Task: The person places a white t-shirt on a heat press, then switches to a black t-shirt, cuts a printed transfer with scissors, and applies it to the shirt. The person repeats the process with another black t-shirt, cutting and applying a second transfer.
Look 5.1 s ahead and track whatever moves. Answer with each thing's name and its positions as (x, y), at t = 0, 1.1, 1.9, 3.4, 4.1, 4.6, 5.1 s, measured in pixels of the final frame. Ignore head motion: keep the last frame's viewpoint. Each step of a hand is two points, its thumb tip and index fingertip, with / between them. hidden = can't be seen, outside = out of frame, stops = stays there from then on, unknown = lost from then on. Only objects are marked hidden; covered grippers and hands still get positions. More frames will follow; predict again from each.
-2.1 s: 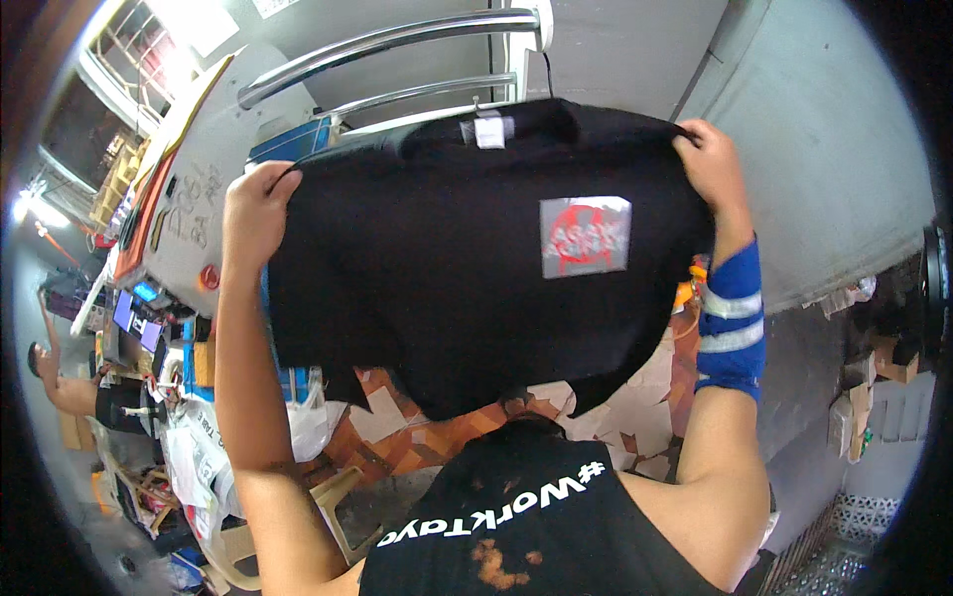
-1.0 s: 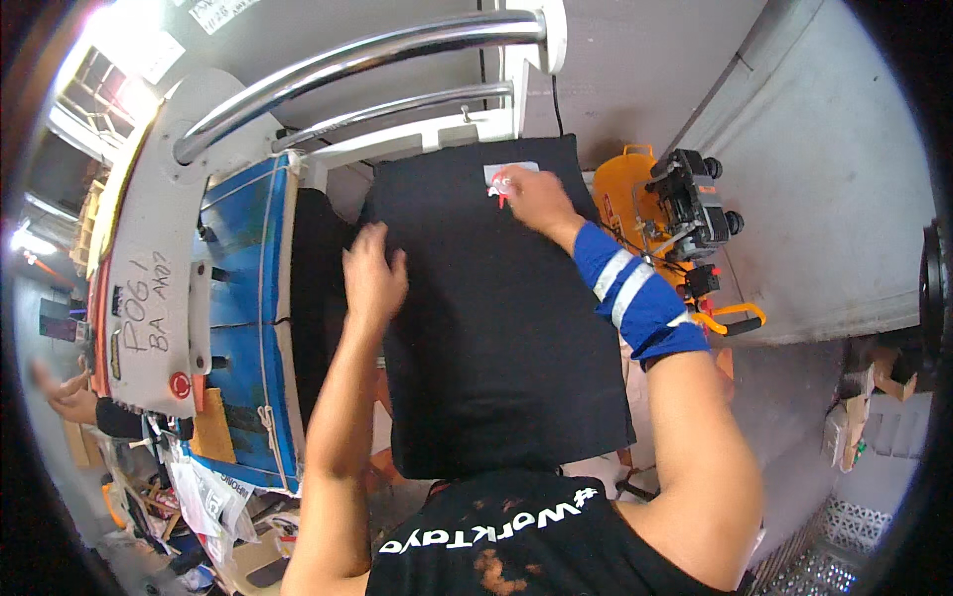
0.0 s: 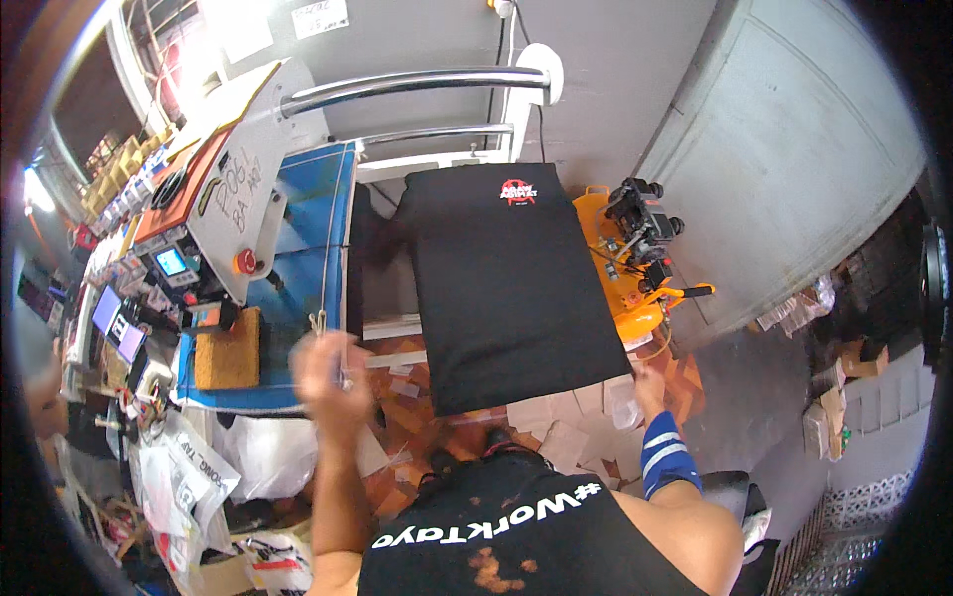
small square transfer film: (624, 402) (475, 451) (311, 440) (327, 451) hidden hidden hidden
blue and white heat press head: (256, 246) (256, 246) (421, 217) (469, 201) stops
black t-shirt with white and orange text: hidden hidden (279, 337) (279, 337) (283, 320) (302, 354) (292, 329)
left hand: (355, 354)/(343, 341) (454, 451)/(448, 442) (315, 460)/(318, 459) (289, 476)/(292, 474) (225, 396)/(232, 395) (255, 472)/(256, 479) (211, 308)/(223, 305)
right hand: (633, 368)/(635, 368) (486, 422)/(482, 414) (562, 217)/(617, 203) (392, 424)/(400, 428) (403, 370)/(404, 374) (413, 482)/(424, 488) (310, 366)/(314, 367)

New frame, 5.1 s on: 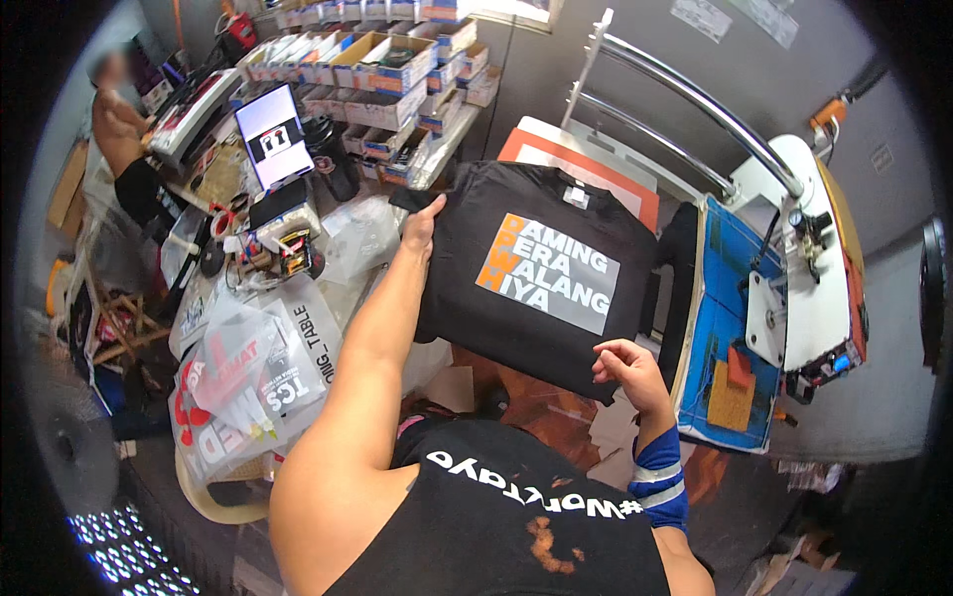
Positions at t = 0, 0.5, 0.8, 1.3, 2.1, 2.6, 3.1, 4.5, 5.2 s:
black t-shirt with white and orange text: (536, 276) (536, 351) (523, 434) (486, 382) (535, 332) (528, 325) (563, 260) (552, 255) (551, 260)
left hand: (449, 196)/(462, 200) (502, 347)/(507, 293) (482, 342)/(489, 323) (362, 344)/(357, 331) (373, 273)/(376, 266) (377, 272)/(362, 266) (362, 135)/(340, 151) (562, 183)/(568, 162) (410, 281)/(413, 283)
right hand: (606, 351)/(598, 350) (542, 403)/(539, 383) (526, 571)/(528, 540) (666, 429)/(663, 417) (687, 381)/(686, 375) (670, 391)/(671, 382) (770, 334)/(766, 320) (597, 190)/(614, 177) (633, 379)/(622, 378)

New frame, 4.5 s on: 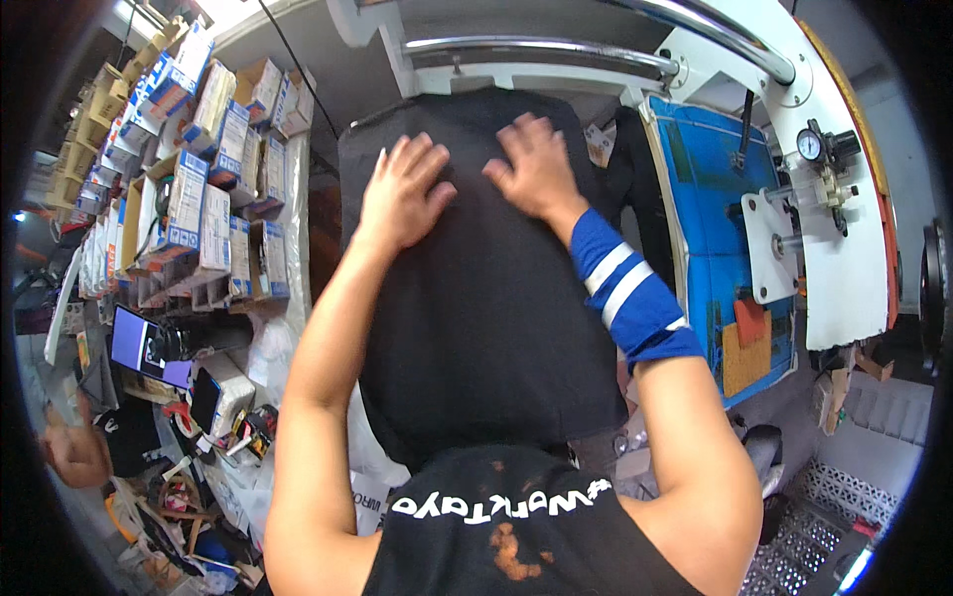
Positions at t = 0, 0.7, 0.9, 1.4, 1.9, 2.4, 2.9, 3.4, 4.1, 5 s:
left hand: (442, 190)/(435, 157) (354, 400)/(359, 393) (351, 407)/(359, 400) (364, 400)/(361, 395) (160, 365)/(158, 367) (143, 341)/(141, 348) (169, 368)/(167, 370) (162, 355)/(159, 356) (136, 335)/(130, 348) (139, 330)/(132, 344)
right hand: (492, 169)/(507, 133) (631, 363)/(619, 361) (637, 363)/(626, 360) (635, 349)/(637, 350) (537, 347)/(558, 316) (548, 349)/(566, 320) stops

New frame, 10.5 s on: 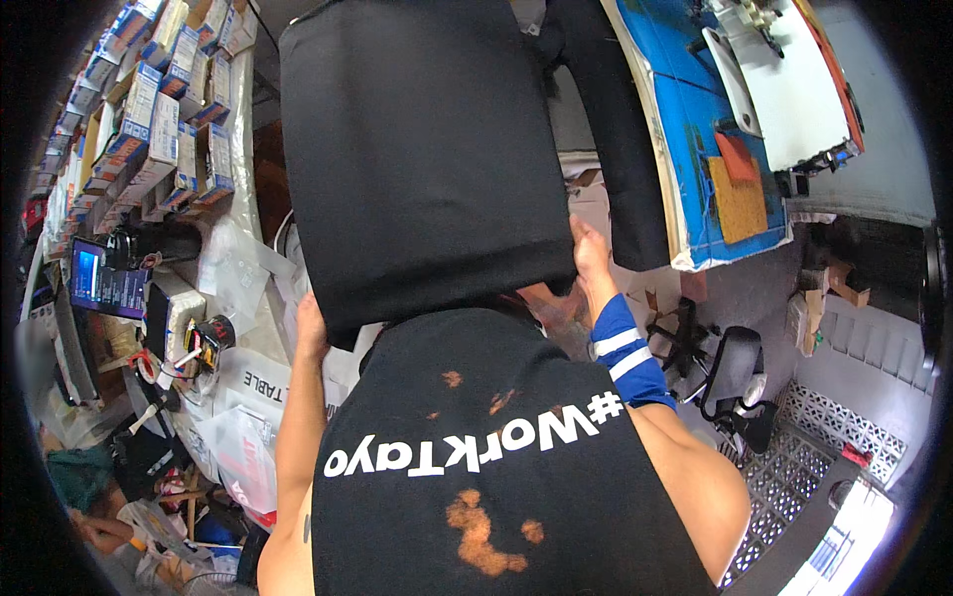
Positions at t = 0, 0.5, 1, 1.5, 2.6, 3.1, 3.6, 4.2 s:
black t-shirt with white and orange text: (432, 164) (421, 134) (415, 139) (417, 137) (416, 138) (414, 133) (418, 136) (416, 140)
left hand: (325, 287)/(336, 278) (278, 115)/(276, 104) (272, 60)/(290, 69) (264, 66)/(268, 78) (271, 76)/(290, 85) (264, 84)/(270, 93) (273, 78)/(274, 88) (302, 243)/(326, 250)
right hand: (571, 220)/(557, 221) (534, 55)/(539, 57) (523, 18)/(512, 31) (539, 16)/(528, 26) (529, 27)/(518, 43) (535, 35)/(534, 41) (547, 32)/(546, 40) (574, 195)/(556, 203)

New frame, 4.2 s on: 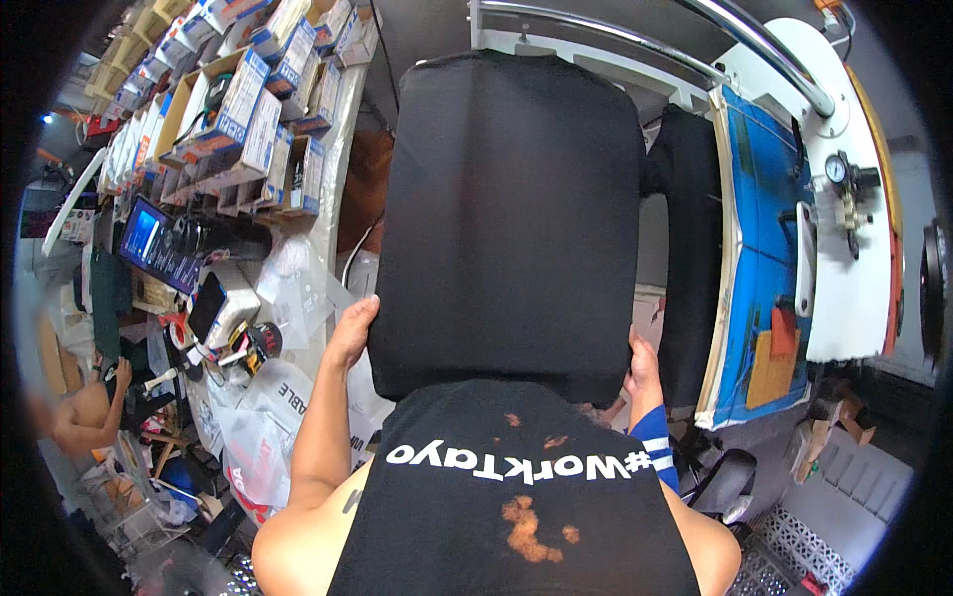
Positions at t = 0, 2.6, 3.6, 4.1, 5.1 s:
AGAW AGIMAT lettered transfer sheet: (256, 454) (256, 474) (463, 365) (506, 296) (511, 254)
left hand: (374, 291)/(394, 302) (281, 419)/(284, 422) (589, 350)/(564, 298) (486, 253)/(486, 227) (496, 231)/(519, 201)
right hand: (633, 320)/(614, 319) (900, 206)/(902, 224) unknown

